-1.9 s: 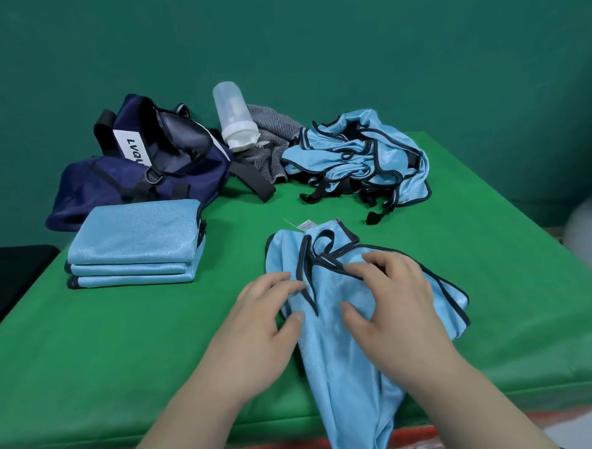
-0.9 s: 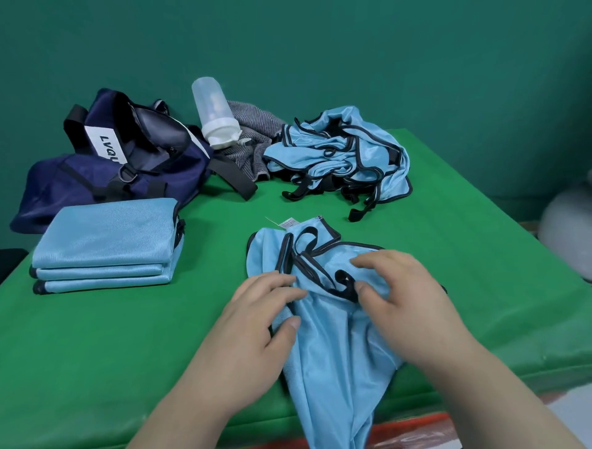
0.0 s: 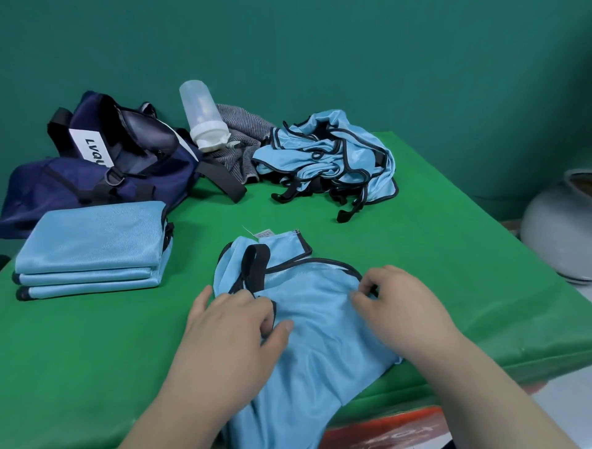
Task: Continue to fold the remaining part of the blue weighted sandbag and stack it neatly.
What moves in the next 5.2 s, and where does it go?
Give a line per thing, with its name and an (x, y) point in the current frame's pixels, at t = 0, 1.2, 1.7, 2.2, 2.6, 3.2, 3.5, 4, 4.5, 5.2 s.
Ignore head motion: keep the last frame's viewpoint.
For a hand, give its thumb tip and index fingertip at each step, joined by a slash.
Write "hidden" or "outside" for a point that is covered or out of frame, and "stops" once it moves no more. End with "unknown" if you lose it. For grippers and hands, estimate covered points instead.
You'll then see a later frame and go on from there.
light blue fabric vest with black trim and straps: (307, 329) (308, 328) (306, 333) (304, 345) (310, 346) (310, 347) (310, 351) (311, 347) (361, 339) hidden
left hand: (292, 321)/(260, 341) (269, 329)/(284, 316) (293, 298)/(287, 254) (312, 303)/(306, 311) (308, 309)/(306, 312) (312, 305)/(303, 321) (309, 307)/(304, 329) (312, 310)/(303, 315) (333, 236)/(316, 248) unknown
right hand: (354, 289)/(362, 297) (351, 280)/(351, 278) (324, 300)/(333, 297) (319, 309)/(328, 296) (328, 296)/(330, 285) (323, 304)/(343, 304) (318, 316)/(315, 295) (328, 293)/(330, 290) (448, 142)/(470, 132) unknown

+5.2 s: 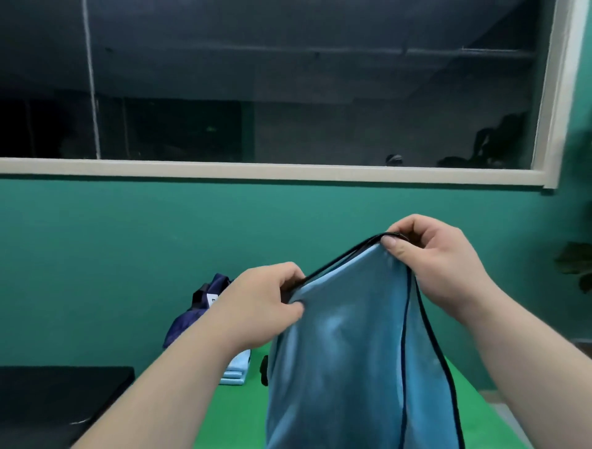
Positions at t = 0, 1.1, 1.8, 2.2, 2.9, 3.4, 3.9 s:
light blue fabric vest with black trim and straps: (356, 370) (312, 434) outside outside outside outside outside
left hand: (297, 304)/(306, 292) (291, 306)/(303, 310) (279, 358)/(293, 360) (286, 357)/(285, 364) (232, 366)/(233, 368) (220, 358)/(224, 356) (207, 354)/(212, 357)
right hand: (381, 239)/(384, 244) (334, 341)/(327, 337) (312, 374)/(303, 375) (299, 408)/(288, 395) (328, 432)/(329, 434) (351, 440)/(344, 431) (375, 435)/(367, 429)

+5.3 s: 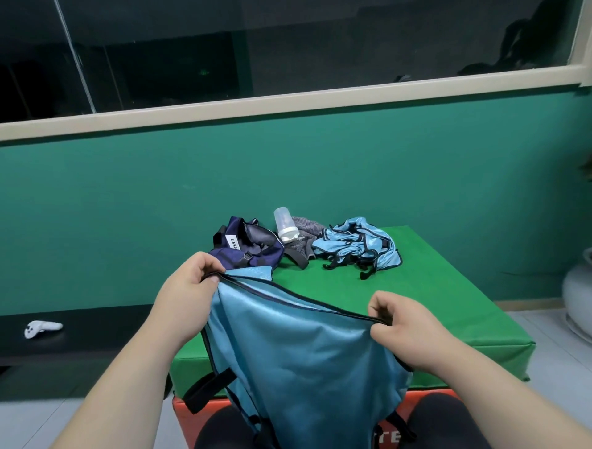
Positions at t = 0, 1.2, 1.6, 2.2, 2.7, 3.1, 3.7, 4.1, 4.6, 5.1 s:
light blue fabric vest with black trim and straps: (310, 380) (319, 365) (325, 354) (336, 345) (337, 343) (343, 340) (347, 313) (351, 246) (343, 160) (349, 184)
left hand: (211, 278)/(226, 272) (208, 275)/(223, 272) (211, 270)/(226, 263) (216, 278)/(228, 274) (210, 275)/(215, 275) (208, 267)/(210, 267) (223, 235)/(226, 234) (261, 188)/(262, 187) (258, 90)/(260, 86) (257, 150)/(262, 147)
right hand: (379, 330)/(378, 324) (409, 299)/(410, 295) (432, 294)/(431, 289) (451, 270)/(449, 265) (456, 268)/(459, 259) (469, 269)/(462, 259) (461, 230)/(464, 226) (434, 176)/(435, 172) (418, 71)/(422, 63) (459, 134)/(461, 125)

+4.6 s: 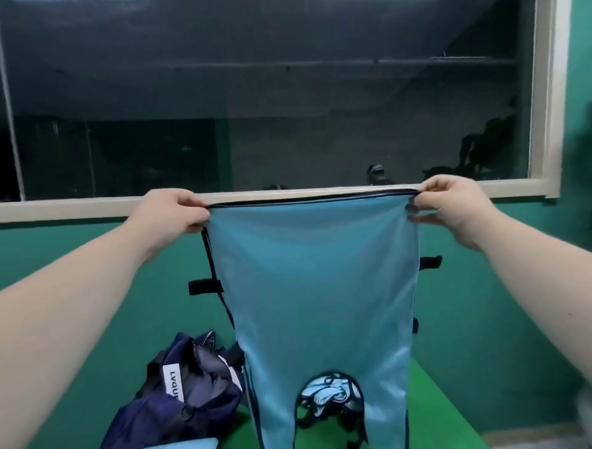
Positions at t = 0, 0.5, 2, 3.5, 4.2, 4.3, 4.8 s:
light blue fabric vest with black trim and straps: (322, 319) (332, 383) outside outside outside outside outside
left hand: (204, 217)/(208, 212) (177, 337)/(184, 335) (254, 432)/(256, 423) outside outside outside outside
right hand: (413, 205)/(418, 197) (496, 317)/(500, 306) (407, 431)/(409, 432) outside outside stops

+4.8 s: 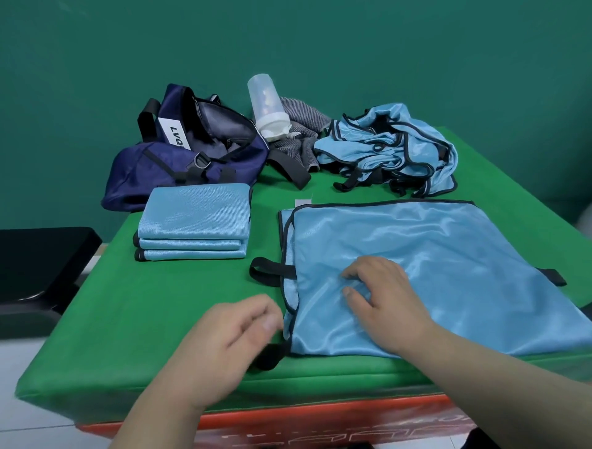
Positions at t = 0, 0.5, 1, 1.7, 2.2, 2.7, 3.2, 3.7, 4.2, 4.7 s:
left hand: (282, 317)/(279, 329) (291, 311)/(287, 319) (291, 336)/(286, 334) (287, 334)/(286, 341) (327, 349)/(295, 328) (324, 320)/(306, 326) (309, 306)/(282, 331) (314, 352)/(305, 332) (328, 321)/(285, 340) (308, 299)/(299, 303)

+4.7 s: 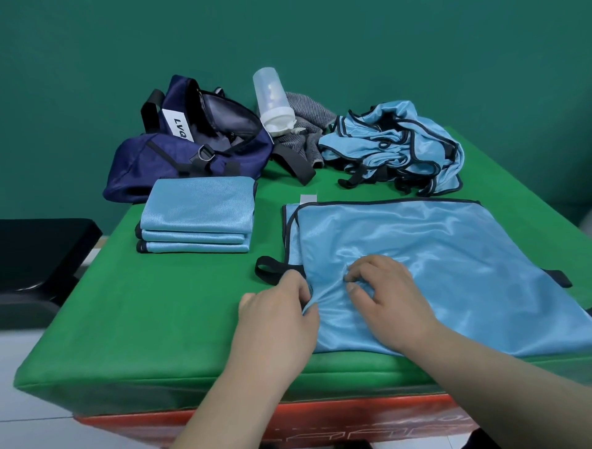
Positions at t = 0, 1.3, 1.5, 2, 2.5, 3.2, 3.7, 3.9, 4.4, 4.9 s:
light blue fabric vest with black trim and straps: (426, 274) (429, 278) (429, 278) (437, 271) (456, 290) (457, 310) (423, 280) (413, 273) (413, 273) (415, 283)
left hand: (313, 295)/(304, 299) (324, 333)/(309, 309) (331, 389)/(309, 351) (296, 333)/(294, 336) (283, 357)/(298, 357) (301, 352)/(312, 339) (296, 248)/(304, 238) (308, 226)/(293, 199) (368, 290)/(341, 246) (387, 329)/(359, 262)
right hand: (350, 284)/(346, 285) (459, 306)/(445, 300) (538, 358)/(519, 328) (561, 341)/(553, 325) outside outside (562, 243)/(559, 242) (515, 226)/(521, 209) (431, 266)/(434, 235) (479, 262)/(477, 228)

